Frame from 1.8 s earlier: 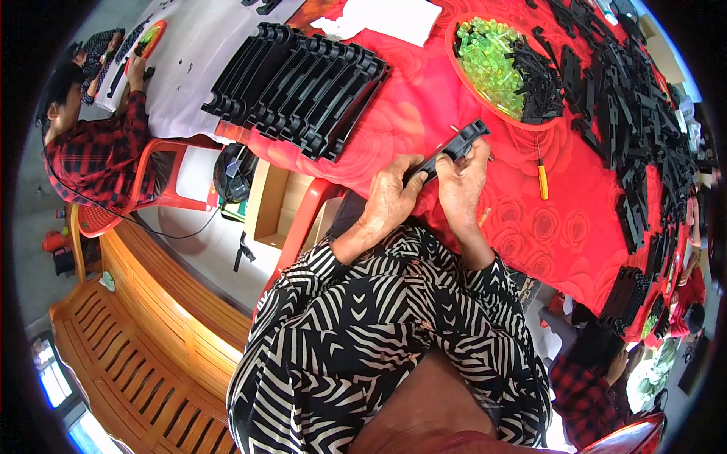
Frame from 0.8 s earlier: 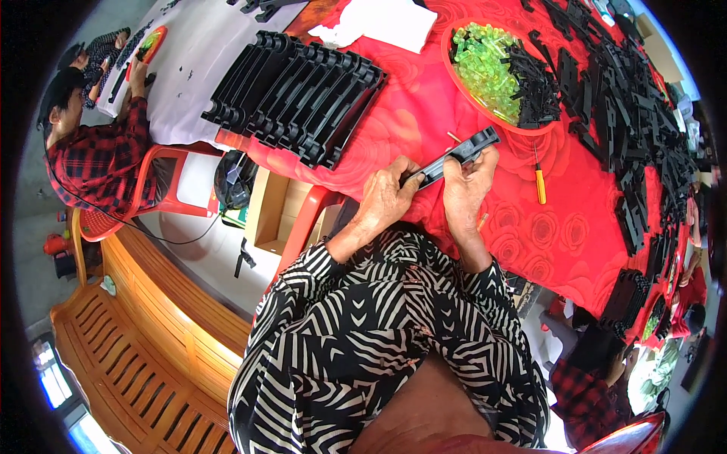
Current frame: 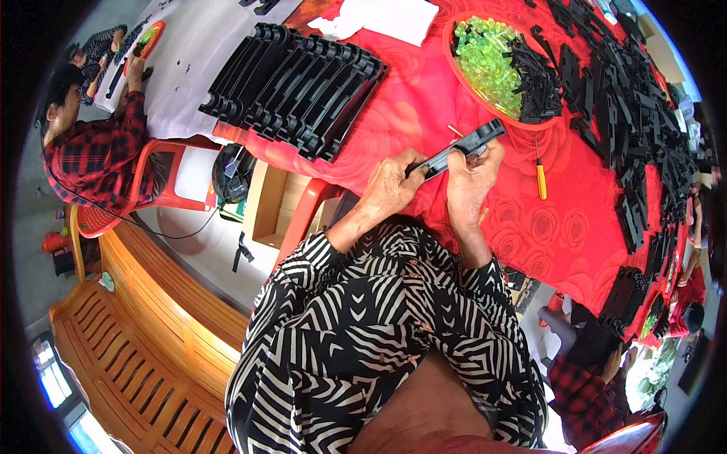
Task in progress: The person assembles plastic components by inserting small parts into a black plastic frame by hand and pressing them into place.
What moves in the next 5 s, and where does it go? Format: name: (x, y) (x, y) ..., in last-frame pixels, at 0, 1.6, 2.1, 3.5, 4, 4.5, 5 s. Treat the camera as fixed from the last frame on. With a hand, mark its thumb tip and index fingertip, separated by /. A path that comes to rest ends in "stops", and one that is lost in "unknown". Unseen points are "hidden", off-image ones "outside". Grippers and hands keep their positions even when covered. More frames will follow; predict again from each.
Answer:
long black plastic frame: (456, 151) (451, 154) (448, 156) (449, 146) (442, 158) (468, 212) (473, 234)
small grey patterned tool: hidden (459, 153) (456, 154) (399, 267) (456, 227) (517, 173) (500, 194)
small black plastic strip: hidden hidden hidden hidden (441, 245) (493, 183) (482, 223)
left hand: (422, 171)/(423, 164) (417, 172)/(420, 165) (418, 172)/(423, 164) (418, 169)/(418, 168) (416, 173)/(421, 165) (446, 214)/(444, 215) (447, 234)/(453, 227)
right hand: (453, 148)/(476, 136) (454, 164)/(470, 133) (445, 160)/(464, 134) (401, 277)/(391, 258) (454, 235)/(455, 216) (513, 174)/(523, 159) (495, 200)/(495, 181)

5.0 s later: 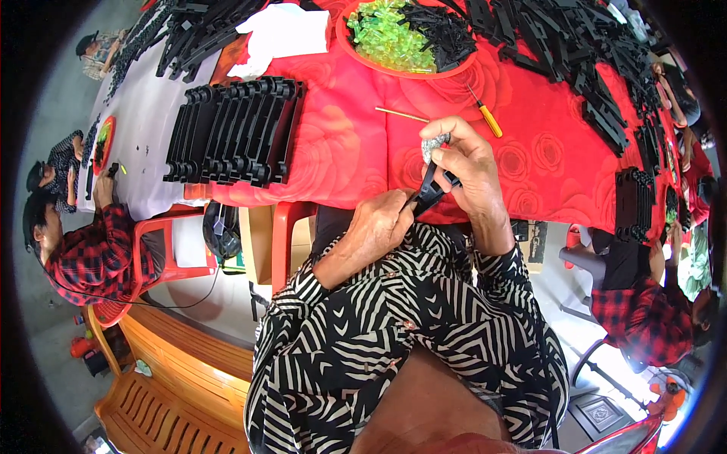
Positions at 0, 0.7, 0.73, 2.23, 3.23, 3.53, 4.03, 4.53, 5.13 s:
long black plastic frame: (429, 194) (416, 188) (415, 187) (394, 164) (392, 163) (392, 165) (392, 161) (392, 144) (401, 148)
small grey patterned tool: (434, 144) (422, 137) (419, 136) (397, 143) (390, 154) (394, 150) (391, 154) (403, 131) (384, 157)
small black plastic strip: (428, 178) (418, 159) (416, 158) (391, 169) (385, 172) (386, 170) (385, 169) (388, 154) hidden
left hand: (409, 205)/(412, 197) (395, 202)/(400, 194) (394, 202)/(401, 193) (387, 187)/(396, 160) (382, 187)/(393, 170) (385, 181)/(393, 172) (387, 173)/(393, 173) (381, 167)/(383, 168) (388, 174)/(393, 177)
right hand: (432, 151)/(423, 134) (425, 137)/(418, 122) (423, 136)/(416, 121) (400, 145)/(395, 126) (393, 153)/(390, 136) (393, 150)/(393, 136) (390, 156)/(389, 139) (391, 144)/(400, 120) (400, 148)/(407, 124)

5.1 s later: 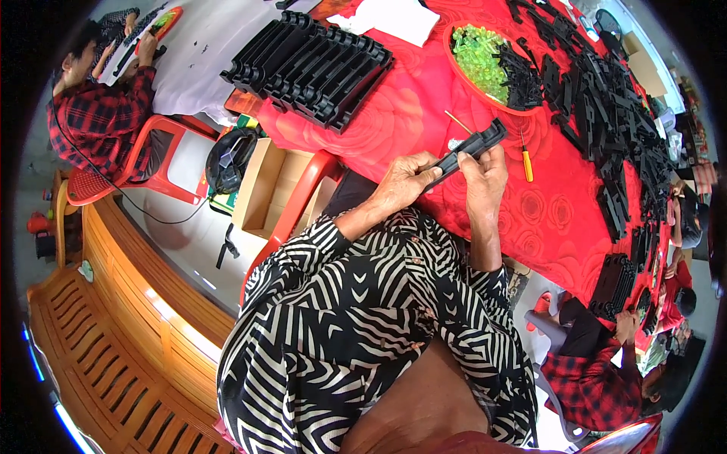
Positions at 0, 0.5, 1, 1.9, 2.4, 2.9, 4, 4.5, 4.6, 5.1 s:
long black plastic frame: (460, 154) (459, 160) (461, 164) (463, 165) (453, 167) (455, 174) (428, 137) (423, 120) (416, 115) (397, 109)
small grey patterned tool: (456, 144) (456, 144) (456, 144) (456, 144) (456, 144) (524, 161) hidden hidden hidden hidden
left hand: (438, 172)/(440, 176) (435, 177)/(439, 174) (435, 179)/(436, 181) (433, 177)/(435, 174) (429, 175)/(428, 178) (425, 172)/(423, 170) (435, 149)/(433, 142) (431, 134)/(423, 127) (425, 131)/(416, 123) (398, 116)/(396, 118)
right hand: (461, 154)/(474, 137) (455, 163)/(472, 143) (454, 165)/(476, 153) (456, 167)/(478, 154) (459, 174)/(469, 149) (502, 176)/(524, 159) (446, 154)/(449, 154) (445, 137)/(449, 132) (441, 131)/(443, 125) (421, 126)/(425, 119)

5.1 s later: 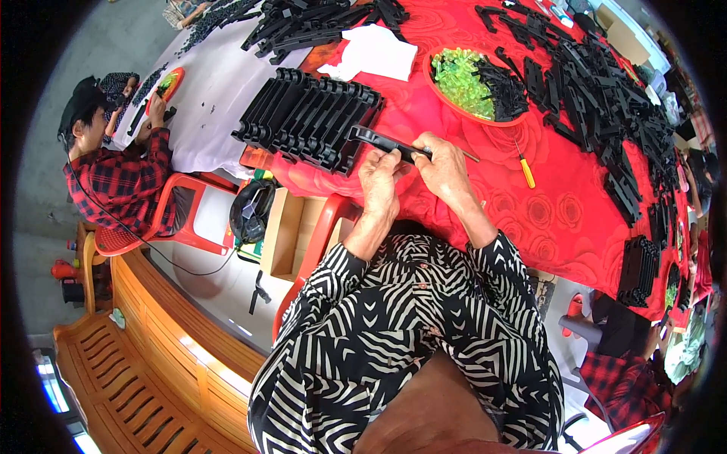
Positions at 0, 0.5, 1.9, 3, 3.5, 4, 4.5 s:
long black plastic frame: (392, 145) (389, 144) (403, 144) (427, 170) (429, 170) (456, 171) (459, 172)
left hand: (394, 151)/(393, 154) (389, 147)/(395, 145) (405, 145)/(409, 144) (417, 165)/(417, 156) (419, 172)/(417, 167) (431, 179)/(433, 176) (432, 184)/(434, 178)
right hand: (416, 157)/(419, 149) (415, 159)/(417, 149) (426, 160)/(429, 152) (442, 172)/(446, 167) (452, 161)/(453, 149) (481, 163)/(499, 146) (474, 170)/(491, 150)

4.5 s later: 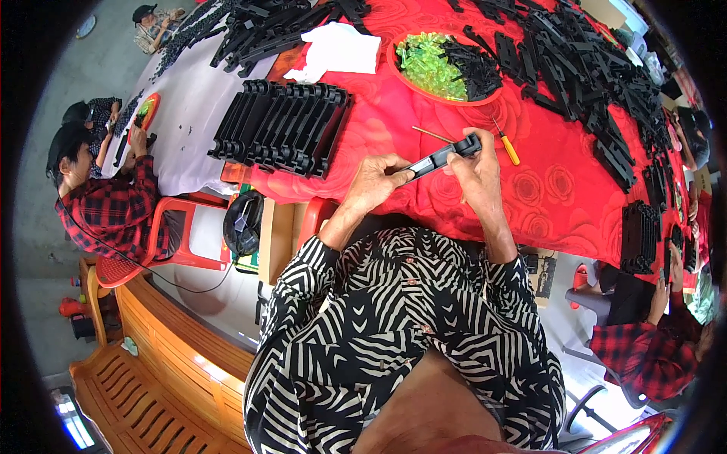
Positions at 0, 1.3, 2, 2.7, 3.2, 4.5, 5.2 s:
long black plastic frame: (436, 159) (420, 153) (417, 154) (420, 158) (427, 161) (424, 163) (422, 168)
small grey patterned tool: hidden (470, 131) (433, 135) (436, 139) (443, 139) (429, 147) (437, 133)
left hand: (410, 175)/(412, 169) (396, 171)/(395, 165) (399, 173)/(398, 170) (404, 178)/(402, 177) (413, 179)/(409, 178) (413, 168)/(405, 180) (405, 169)/(407, 179)
right hand: (451, 154)/(466, 132) (450, 155)/(455, 140) (420, 168)/(425, 150) (421, 170)/(429, 155) (437, 170)/(436, 153) (420, 172)/(422, 161) (432, 153)/(432, 146)

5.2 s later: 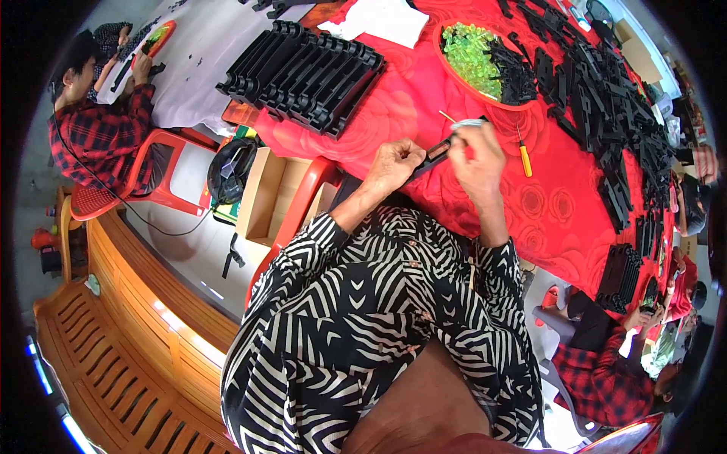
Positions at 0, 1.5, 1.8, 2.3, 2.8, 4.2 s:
long black plastic frame: (438, 153) (452, 140) (448, 142) stops
small grey patterned tool: (468, 124) (487, 144) (497, 119) (470, 126) (469, 124) (475, 117)
small black plastic strip: hidden (473, 148) (458, 148) (438, 157) (434, 156) (438, 151)
left hand: (421, 149)/(419, 159) (427, 161)/(431, 154) (430, 162)/(433, 153) (429, 166)/(435, 160) (426, 165)/(432, 161) (427, 158)/(429, 155)
right hand: (456, 141)/(460, 135) (480, 150)/(486, 140) (468, 146)/(472, 140) (442, 146)/(448, 141) (443, 143)/(452, 140) (449, 141)/(457, 139)

